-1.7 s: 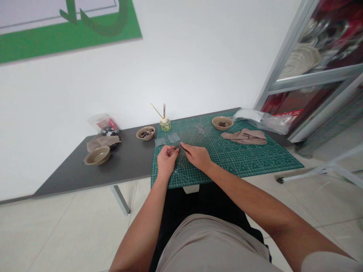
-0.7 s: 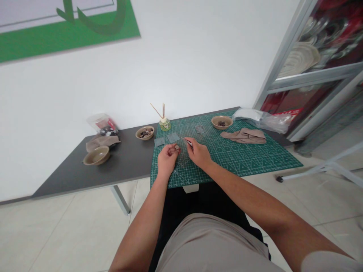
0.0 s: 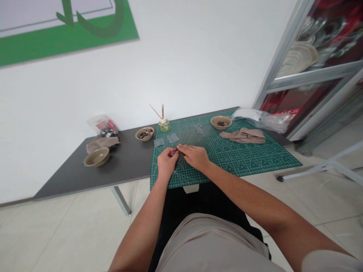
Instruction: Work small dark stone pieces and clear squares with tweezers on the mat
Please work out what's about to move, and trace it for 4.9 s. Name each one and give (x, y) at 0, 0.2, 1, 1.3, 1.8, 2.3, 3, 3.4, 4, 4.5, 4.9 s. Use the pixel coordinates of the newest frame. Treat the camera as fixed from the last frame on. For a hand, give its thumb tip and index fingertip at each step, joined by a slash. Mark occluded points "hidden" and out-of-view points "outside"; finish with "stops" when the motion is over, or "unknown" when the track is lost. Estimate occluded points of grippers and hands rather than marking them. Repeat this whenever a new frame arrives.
flat clear square plastic case with dark pieces: (182, 152) (182, 152) (181, 152) (181, 152) (181, 153) (189, 146) (185, 149) stops
left hand: (178, 151)/(177, 154) (177, 150)/(177, 152) (178, 151)/(177, 154) (178, 151)/(176, 154) (177, 151)/(175, 154) (177, 149)/(176, 146) (179, 151)/(177, 147) (178, 152)/(180, 148) stops
right hand: (184, 154)/(175, 148) (184, 154)/(175, 147) (183, 153)/(175, 147) (184, 153)/(174, 146) (183, 154)/(174, 146) (188, 146)/(181, 140) (184, 150)/(177, 147) (181, 150)/(178, 148) stops

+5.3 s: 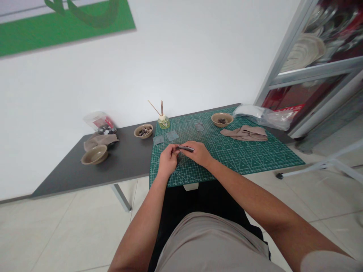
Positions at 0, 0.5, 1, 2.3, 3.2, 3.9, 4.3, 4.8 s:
flat clear square plastic case with dark pieces: (187, 149) (188, 149) (191, 146) (186, 148) (188, 147) (187, 147) (190, 142) (186, 148)
left hand: (177, 152)/(181, 148) (177, 151)/(181, 147) (176, 148)/(178, 144) (180, 151)/(175, 147) (179, 151)/(179, 148) (180, 151)/(180, 148) (177, 148)/(174, 143) (178, 149)/(175, 145)
right hand: (181, 150)/(179, 149) (181, 150)/(180, 150) (183, 147)/(181, 146) (181, 151)/(179, 148) (182, 150)/(182, 149) (182, 149)/(180, 148) (185, 144)/(187, 135) (186, 145)/(186, 137)

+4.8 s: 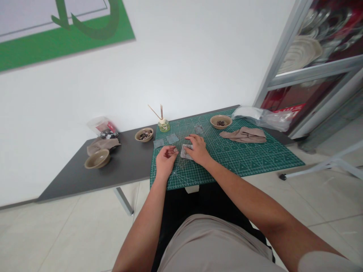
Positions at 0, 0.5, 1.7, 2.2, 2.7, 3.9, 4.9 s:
small clear plastic square bag: (174, 152) (177, 155) (183, 156) stops
left hand: (178, 152)/(175, 148) (181, 155)/(181, 152) (186, 158)/(187, 154) stops
right hand: (185, 148)/(185, 140) (181, 154)/(181, 151) (187, 156)/(186, 157) stops

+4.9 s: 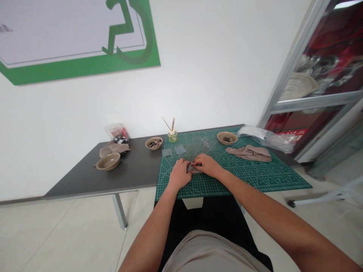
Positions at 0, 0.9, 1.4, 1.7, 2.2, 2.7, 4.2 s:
flat clear square plastic case with dark pieces: (195, 168) (195, 168) (196, 167) (195, 168) (193, 168) (193, 164) (199, 156)
small clear plastic square bag: (190, 168) (190, 168) (190, 167) (189, 166) (185, 164) (179, 162) (183, 163)
left hand: (192, 171)/(192, 165) (192, 171)/(193, 165) (192, 171)/(192, 165) (191, 168)/(192, 161) (188, 165)/(188, 163) (183, 162)/(181, 159) (186, 164)/(186, 164)
right hand: (194, 167)/(192, 167) (193, 167)/(192, 167) (193, 167)/(194, 167) (192, 166)/(192, 165) (195, 169)/(194, 161) (196, 165)/(196, 159) (196, 158)/(196, 158)

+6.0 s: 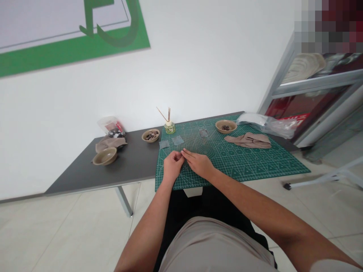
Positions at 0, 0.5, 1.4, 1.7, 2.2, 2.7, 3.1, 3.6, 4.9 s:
left hand: (184, 155)/(182, 159) (183, 155)/(183, 158) (182, 156)/(181, 158) (183, 155)/(180, 155) (182, 156)/(181, 157) (183, 155)/(180, 154) (183, 154)/(180, 149) (183, 157)/(182, 161) (184, 156)/(181, 157)
right hand: (188, 159)/(180, 152) (188, 159)/(180, 152) (188, 159)/(180, 152) (190, 156)/(184, 149) (188, 160)/(181, 152) (190, 157)/(184, 150) (192, 154)/(186, 145) (187, 161)/(180, 153) (189, 159)/(181, 150)

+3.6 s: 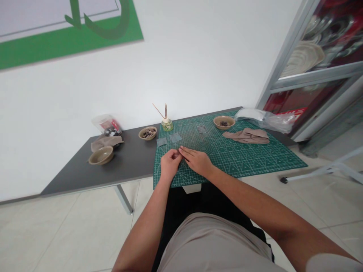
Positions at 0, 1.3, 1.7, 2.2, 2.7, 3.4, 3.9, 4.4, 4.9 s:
left hand: (181, 154)/(180, 159) (182, 153)/(179, 155) (182, 154)/(180, 157) (180, 152)/(177, 154) (181, 151)/(181, 149) (182, 153)/(183, 149) (181, 154)/(184, 150) (181, 154)/(183, 150) (181, 155)/(184, 153)

